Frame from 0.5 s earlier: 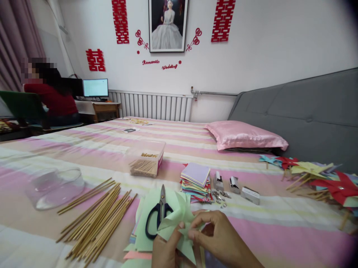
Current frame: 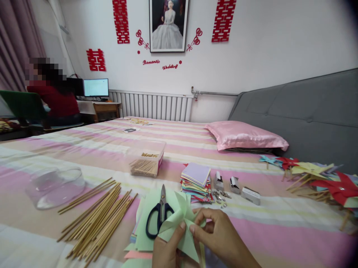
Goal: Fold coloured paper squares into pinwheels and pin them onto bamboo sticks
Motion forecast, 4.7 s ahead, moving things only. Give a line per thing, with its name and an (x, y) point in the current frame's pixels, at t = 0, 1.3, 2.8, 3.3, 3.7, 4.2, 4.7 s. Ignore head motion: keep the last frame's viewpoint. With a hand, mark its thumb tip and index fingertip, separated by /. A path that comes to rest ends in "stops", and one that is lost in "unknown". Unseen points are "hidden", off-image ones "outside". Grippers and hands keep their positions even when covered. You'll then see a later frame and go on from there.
light green paper pinwheel: (182, 224) (188, 226) (198, 240) (180, 227) (175, 224) (175, 223) (178, 220)
left hand: (185, 221)/(186, 220) (189, 224)/(189, 220) (203, 242)/(196, 248) (183, 219)/(182, 223) (178, 218)/(175, 220) (178, 218)/(175, 221) (181, 218)/(179, 221)
right hand: (190, 228)/(194, 233) (192, 225)/(195, 204) (207, 243)/(196, 212) (210, 214)/(207, 204) (191, 251)/(176, 237) (184, 233)/(182, 238) (188, 224)/(190, 231)

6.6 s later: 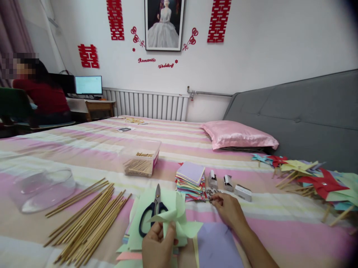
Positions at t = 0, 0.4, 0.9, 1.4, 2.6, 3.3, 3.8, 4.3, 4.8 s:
light green paper pinwheel: (176, 221) (176, 221) (176, 221) (175, 223) (175, 225) (176, 226) (178, 224) (180, 224) (183, 225)
small metal pin: hidden (215, 194) (214, 192) (186, 228) (180, 229) (182, 229) hidden hidden hidden
left hand: (176, 220)/(174, 219) (177, 219)/(174, 220) (178, 220)/(175, 219) (180, 220)/(178, 224) (182, 222)/(180, 228) (185, 224)/(182, 231) (187, 226)/(183, 228) (186, 225)/(184, 230) (188, 227)/(185, 230)
right hand: (215, 201)/(210, 199) (218, 197)/(213, 195) (216, 193)/(216, 193) (189, 226)/(186, 229) (184, 229)/(182, 235) (185, 228)/(184, 234) (183, 227)/(187, 210) (182, 231)/(177, 223) (184, 231)/(179, 226)

